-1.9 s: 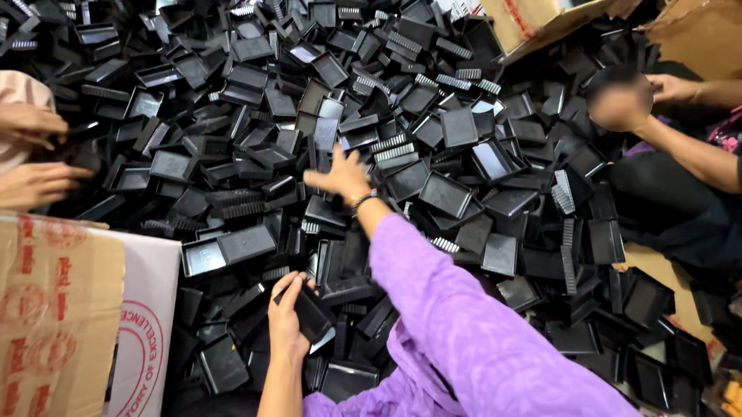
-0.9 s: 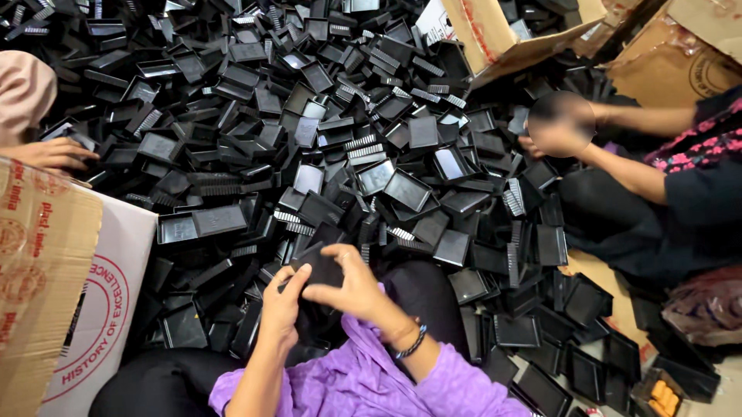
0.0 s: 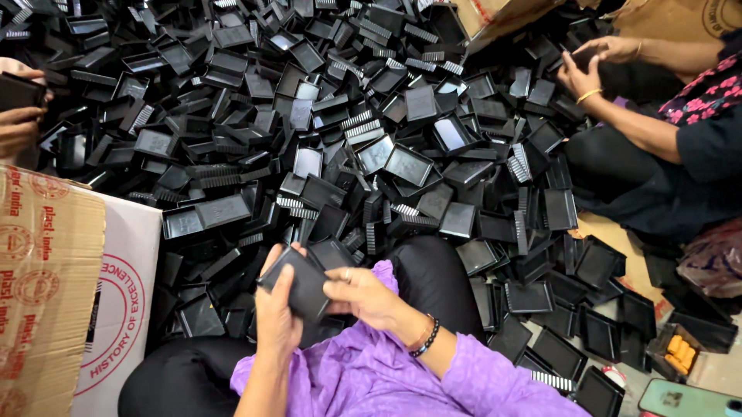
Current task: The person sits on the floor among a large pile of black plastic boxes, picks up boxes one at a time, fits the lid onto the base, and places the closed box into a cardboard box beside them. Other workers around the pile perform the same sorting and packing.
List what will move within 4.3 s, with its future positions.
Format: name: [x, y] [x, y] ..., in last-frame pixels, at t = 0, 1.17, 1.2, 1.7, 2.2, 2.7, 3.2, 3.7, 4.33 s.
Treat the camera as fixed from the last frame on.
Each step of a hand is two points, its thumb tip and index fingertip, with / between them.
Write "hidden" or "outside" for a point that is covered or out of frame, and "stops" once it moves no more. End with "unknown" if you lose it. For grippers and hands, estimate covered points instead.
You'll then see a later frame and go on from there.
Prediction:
black plastic box base: hidden [316, 195] [316, 196] [280, 268] [303, 271] [285, 287] [277, 290] hidden hidden
black plastic box lid: hidden hidden hidden [377, 183] [305, 249] [294, 273] [280, 282] hidden hidden
black plastic box base: hidden hidden hidden hidden hidden hidden hidden [345, 167] [266, 286]
black plastic box lid: [376, 154] [376, 154] [376, 154] [376, 154] [376, 154] [376, 154] [376, 154] [376, 154] [366, 139]
right hand: [329, 282]/[319, 273] [320, 199]/[318, 188] [320, 202]/[319, 191] [370, 196]/[377, 185] [317, 250]/[322, 227] [304, 294]/[298, 263] [293, 313]/[294, 290] [348, 190]/[339, 179] [361, 144]/[364, 144]

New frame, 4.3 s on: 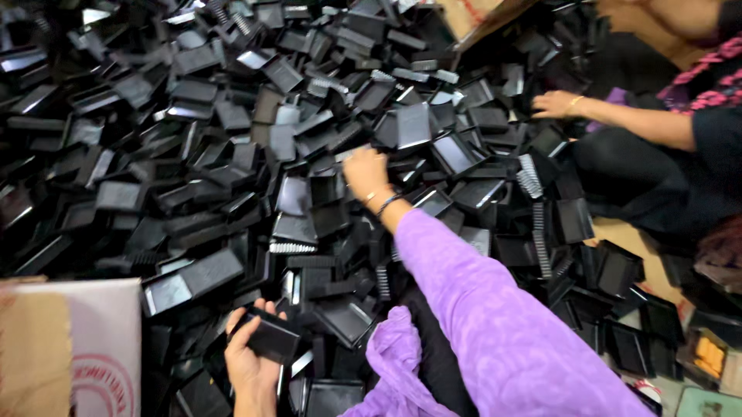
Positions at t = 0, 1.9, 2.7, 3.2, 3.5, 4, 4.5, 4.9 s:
black plastic box base: hidden [387, 177] [278, 323] [301, 321] [311, 320] [250, 406] hidden hidden
black plastic box lid: hidden hidden [299, 194] [311, 283] [315, 311] [245, 400] hidden hidden
black plastic box base: hidden hidden hidden hidden hidden hidden [328, 253] [247, 348]
left hand: [251, 320]/[238, 307] outside [257, 286]/[261, 283] [247, 289]/[292, 265] [261, 300]/[283, 270] [232, 407]/[207, 368] unknown
right hand: [351, 162]/[354, 162] [366, 197]/[371, 192] [296, 197]/[295, 183] [315, 319]/[320, 272] [318, 359]/[314, 309] [305, 360]/[296, 341] [333, 271]/[330, 262] [305, 265]/[311, 238]

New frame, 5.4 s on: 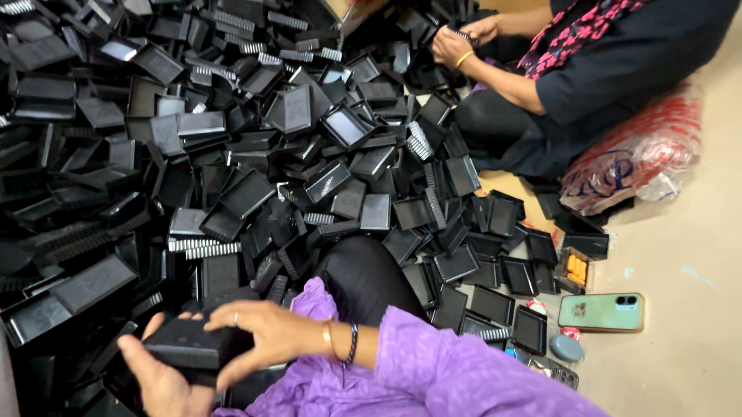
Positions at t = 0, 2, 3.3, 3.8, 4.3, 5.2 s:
black plastic box base: hidden [254, 191] [186, 326] [244, 345] [218, 311] [215, 391]
black plastic box lid: hidden hidden [240, 222] [245, 240] [217, 295] [216, 385]
left hand: [122, 347]/[165, 315] outside [154, 307]/[149, 302] [219, 307]/[223, 299] [208, 306]/[214, 313] [204, 378]/[174, 350]
right hand: [228, 374]/[213, 330] [267, 174]/[264, 171] [243, 227]/[251, 211] [256, 235]/[257, 228] [245, 330]/[240, 266] [247, 374]/[229, 352]

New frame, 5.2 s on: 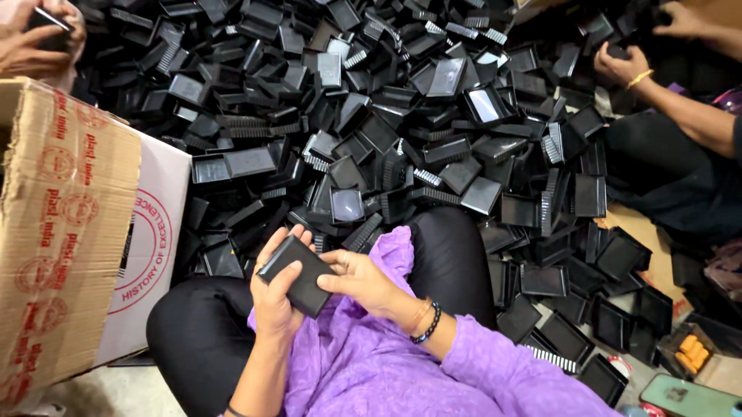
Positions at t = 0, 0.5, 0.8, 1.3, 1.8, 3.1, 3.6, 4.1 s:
black plastic box base: [347, 205] [340, 202] [337, 203] [291, 229] [302, 256] [294, 262] [273, 273] hidden
black plastic box lid: hidden hidden hidden hidden [337, 196] [294, 259] [272, 269] hidden
right hand: [323, 278]/[315, 256] [322, 213]/[343, 201] [330, 209]/[339, 210] [324, 228]/[329, 222] [360, 196]/[363, 176] [302, 300]/[306, 259] [299, 291]/[300, 273] [352, 169]/[354, 161]

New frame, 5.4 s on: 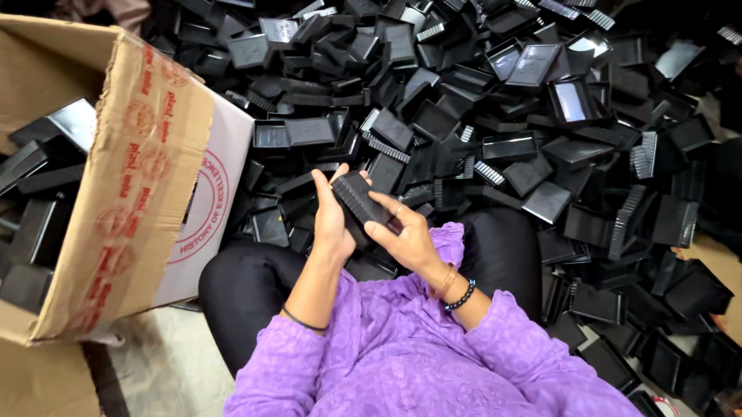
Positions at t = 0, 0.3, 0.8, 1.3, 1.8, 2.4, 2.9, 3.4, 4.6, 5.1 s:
black plastic box base: [352, 212] [354, 229] [256, 231] hidden hidden hidden hidden hidden hidden hidden
black plastic box lid: [362, 202] [360, 225] [254, 224] hidden hidden hidden hidden hidden hidden hidden
black plastic box base: hidden hidden hidden hidden [341, 221] [335, 208] [359, 218] [367, 216] outside hidden
black plastic box lid: hidden hidden hidden [431, 122] [366, 196] [405, 165] [378, 196] [373, 209] outside hidden
black plastic box base: [310, 131] [310, 131] [310, 131] [310, 131] [310, 131] [310, 131] [310, 131] [310, 131] [310, 131] [324, 139]
left hand: [312, 176]/[349, 165] [308, 188]/[346, 190] [247, 219]/[227, 226] unknown
right hand: [369, 225]/[372, 193] [361, 262]/[368, 218] [364, 221]/[369, 212] [424, 136]/[425, 136] [369, 206]/[368, 192] [394, 168]/[401, 162] [376, 222]/[383, 186] [370, 234]/[376, 200] [342, 150]/[345, 141] [333, 163]/[342, 161]

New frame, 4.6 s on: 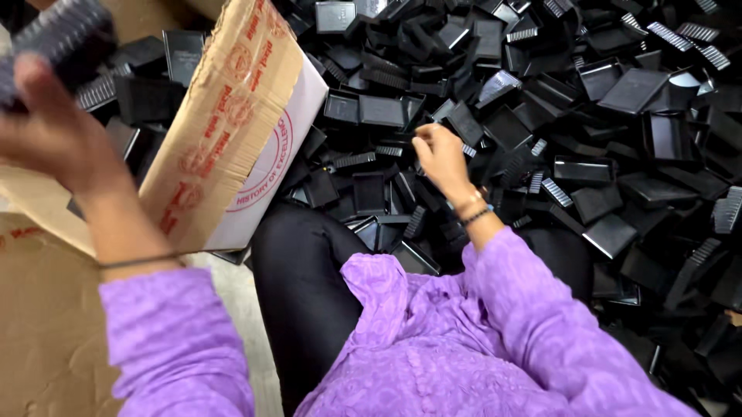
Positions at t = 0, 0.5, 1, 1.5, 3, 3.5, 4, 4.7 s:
black plastic box base: [381, 111] [393, 122] [332, 184] [415, 208] [398, 220] [374, 210] hidden hidden
black plastic box lid: hidden hidden [370, 179] [423, 206] [402, 218] [373, 202] hidden hidden
left hand: [41, 71]/[15, 79] [343, 146]/[346, 158] [317, 146]/[331, 148] [387, 171]/[412, 167] [366, 175]/[399, 186] [352, 179]/[327, 182] unknown
right hand: [406, 137]/[411, 127] [392, 147]/[402, 147] [381, 180]/[378, 173] [421, 235]/[428, 207] [392, 249]/[402, 222] [391, 227]/[391, 199] [469, 167]/[470, 158] [421, 54]/[432, 47]

